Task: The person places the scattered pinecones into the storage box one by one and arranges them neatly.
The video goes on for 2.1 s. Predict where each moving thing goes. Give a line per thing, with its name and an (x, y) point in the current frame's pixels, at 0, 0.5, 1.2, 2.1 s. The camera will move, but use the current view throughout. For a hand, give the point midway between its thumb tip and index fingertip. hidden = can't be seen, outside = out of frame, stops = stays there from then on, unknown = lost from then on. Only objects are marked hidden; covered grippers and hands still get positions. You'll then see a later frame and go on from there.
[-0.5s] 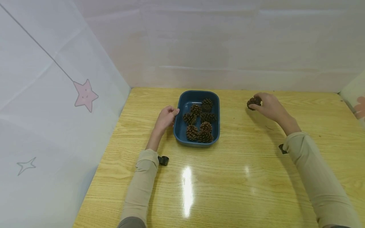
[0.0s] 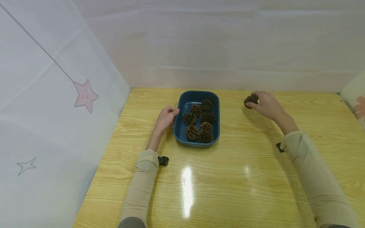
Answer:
brown pinecone: (251, 101) (247, 100) (243, 98) (233, 94)
right hand: (244, 101) (240, 99) (235, 97) (226, 93)

